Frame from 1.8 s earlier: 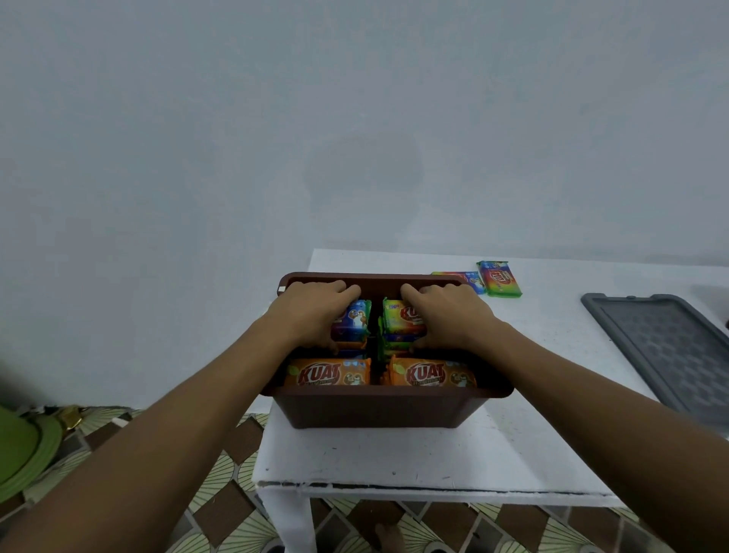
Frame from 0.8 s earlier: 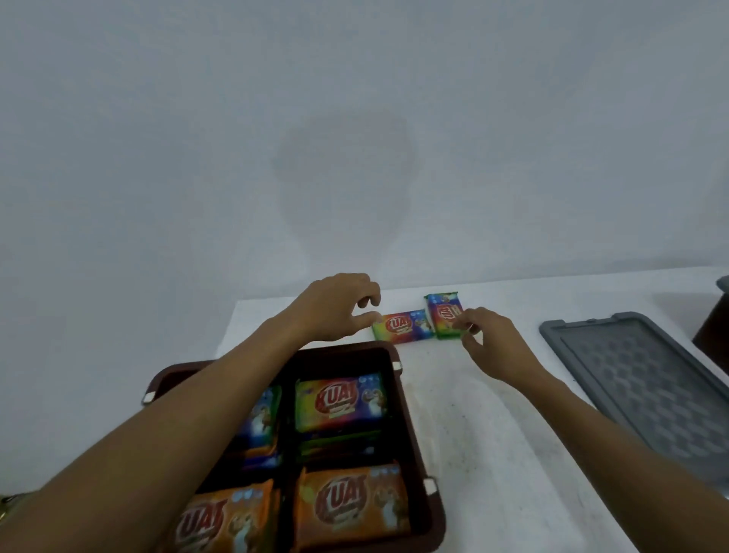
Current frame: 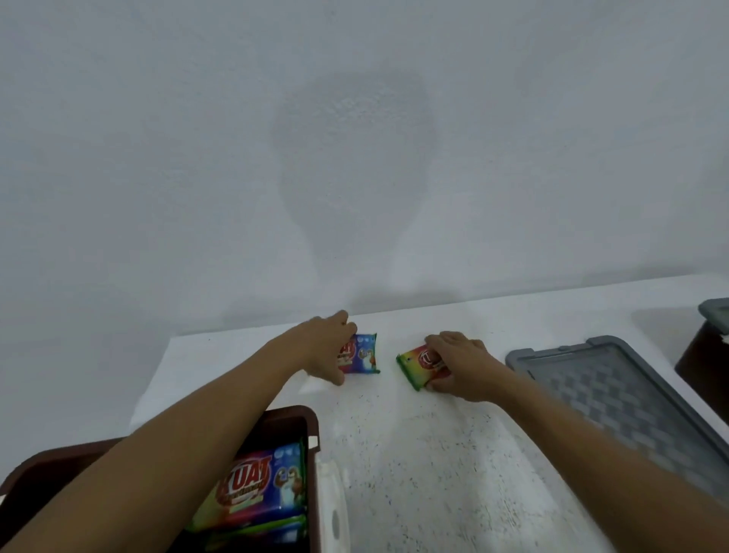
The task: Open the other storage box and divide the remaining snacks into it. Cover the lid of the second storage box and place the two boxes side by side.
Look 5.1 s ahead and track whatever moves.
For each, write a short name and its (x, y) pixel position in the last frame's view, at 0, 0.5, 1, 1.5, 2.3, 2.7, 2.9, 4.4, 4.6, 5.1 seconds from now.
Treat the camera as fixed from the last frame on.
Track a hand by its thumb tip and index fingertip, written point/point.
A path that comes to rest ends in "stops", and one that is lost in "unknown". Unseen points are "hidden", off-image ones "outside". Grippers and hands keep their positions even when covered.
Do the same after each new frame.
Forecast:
rainbow snack packet: (351, 353) (234, 400) outside outside outside outside outside stops
rainbow snack packet: (427, 364) (373, 395) outside outside (364, 549) (435, 532) (439, 527) (443, 520) stops
brown storage box: (171, 507) (171, 507) (171, 507) (171, 507) (298, 552) outside outside stops
gray plastic lid: (621, 410) (621, 410) (621, 410) (621, 410) (621, 410) (621, 410) (621, 410) (621, 410) (621, 410) (638, 455)
rainbow snack packet: (123, 513) (123, 513) (123, 513) (123, 513) (123, 513) (123, 513) (123, 513) (306, 430) (305, 456) (295, 444)
rainbow snack packet: (251, 486) (251, 486) (251, 486) (251, 486) (251, 486) (251, 486) (251, 486) (408, 417) stops
left hand: (346, 377)/(352, 331) (267, 431)/(253, 378) outside outside outside/(261, 537) (324, 541)/(318, 515) (309, 528)/(312, 507) (309, 472)/(290, 421) (344, 434)/(322, 431) (635, 465)/(603, 437)
right hand: (426, 384)/(426, 348) (342, 403)/(358, 383) outside outside/(253, 548) (339, 504)/(370, 481) (414, 517)/(438, 486) (420, 504)/(451, 488) (421, 457)/(419, 420) (485, 404)/(488, 390) outside/(651, 532)

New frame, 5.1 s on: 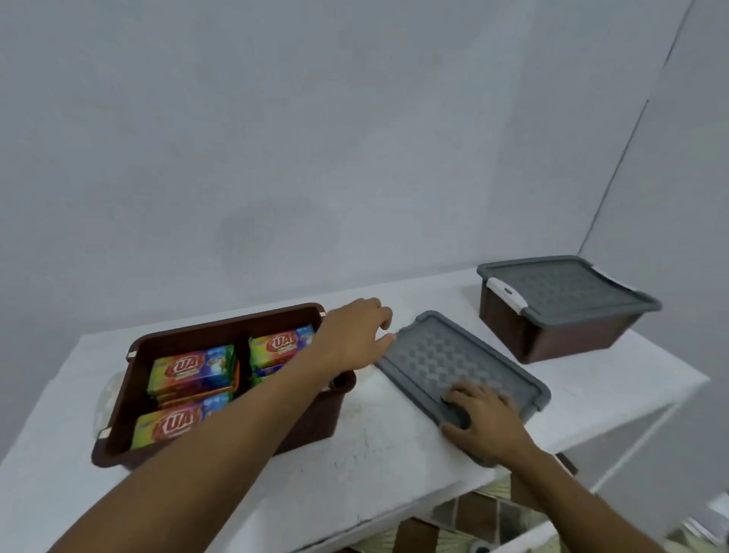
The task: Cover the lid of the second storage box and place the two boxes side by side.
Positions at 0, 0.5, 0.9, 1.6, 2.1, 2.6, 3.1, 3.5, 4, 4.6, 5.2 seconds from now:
brown storage box: (222, 393) (222, 393) (222, 393) (222, 393) (222, 393) (222, 393) (287, 360) (290, 363) stops
gray plastic lid: (458, 374) (483, 403) (455, 383) (246, 356) (264, 361) (267, 349) (301, 326) (296, 328) stops
left hand: (395, 331)/(386, 324) (449, 402)/(422, 354) (433, 331)/(401, 325) (156, 374)/(95, 362) (167, 374)/(125, 376) (155, 363)/(144, 343) (213, 320)/(196, 310) (215, 327)/(213, 325) (209, 314)/(191, 309) (224, 325)/(197, 304) (225, 321)/(206, 312)
right hand: (439, 420)/(440, 398) (515, 436)/(553, 407) (519, 410)/(543, 392) (296, 344)/(309, 319) (315, 346)/(338, 343) (314, 331)/(338, 325) (340, 304)/(366, 302) (340, 304)/(369, 301) (376, 308)/(361, 317) (351, 310)/(366, 308) (338, 301)/(347, 295)

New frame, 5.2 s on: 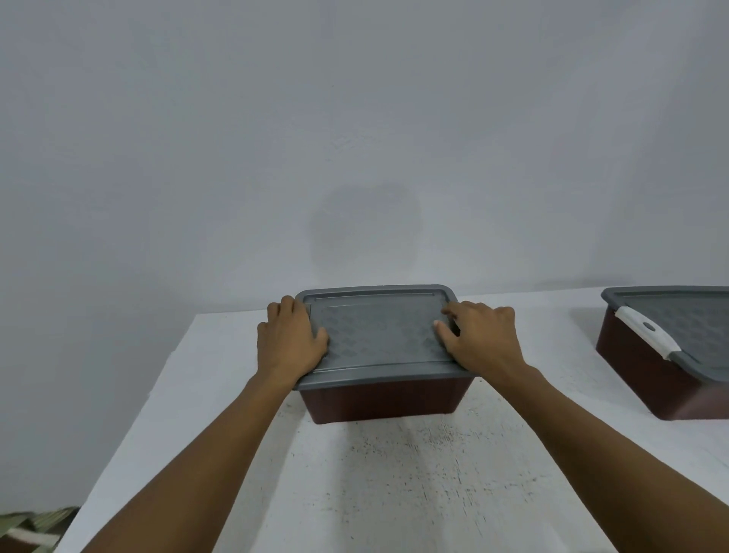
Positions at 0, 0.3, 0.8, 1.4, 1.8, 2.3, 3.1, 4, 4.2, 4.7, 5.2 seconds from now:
brown storage box: (384, 377) (383, 379) (391, 358) (399, 314) (397, 315) (390, 315) stops
gray plastic lid: (380, 334) (380, 334) (388, 316) (394, 278) stops
brown storage box: (672, 369) (672, 369) (672, 369) (672, 369) (672, 369) (672, 369) outside (686, 382) stops
gray plastic lid: (683, 325) (683, 325) (683, 325) (683, 325) (683, 325) (683, 325) outside outside outside outside (695, 342)
left hand: (322, 323)/(305, 311) (331, 328)/(309, 314) (349, 323)/(336, 323) (359, 285)/(351, 290) (354, 287)/(352, 291) (497, 312)/(491, 291) (654, 333)/(627, 304) (532, 301)/(477, 314) (519, 235)/(449, 269) (546, 251)/(456, 281) (528, 346)/(483, 343)
right hand: (438, 316)/(446, 311) (434, 328)/(444, 313) (453, 316)/(453, 327) (449, 276)/(450, 285) (452, 277)/(448, 283) (581, 290)/(566, 285) outside outside/(682, 300) outside/(693, 254) outside/(686, 254) (693, 335)/(673, 339)

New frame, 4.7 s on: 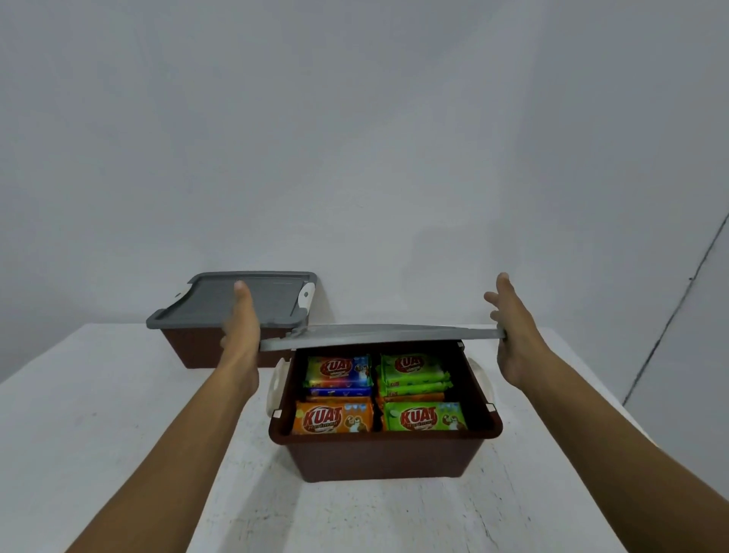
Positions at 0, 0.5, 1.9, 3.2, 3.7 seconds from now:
brown storage box: (385, 420) (385, 420) (381, 427) (373, 325) (365, 331)
gray plastic lid: (383, 335) (384, 381) (380, 380) (373, 294) (367, 298)
left hand: (235, 277)/(243, 305) (293, 374)/(272, 369) (327, 380)/(309, 359) (333, 288)/(319, 309) (295, 343)/(289, 310)
right hand: (500, 274)/(479, 291) (475, 378)/(468, 382) (438, 390)/(450, 369) (421, 305)/(425, 305) (419, 312)/(422, 311)

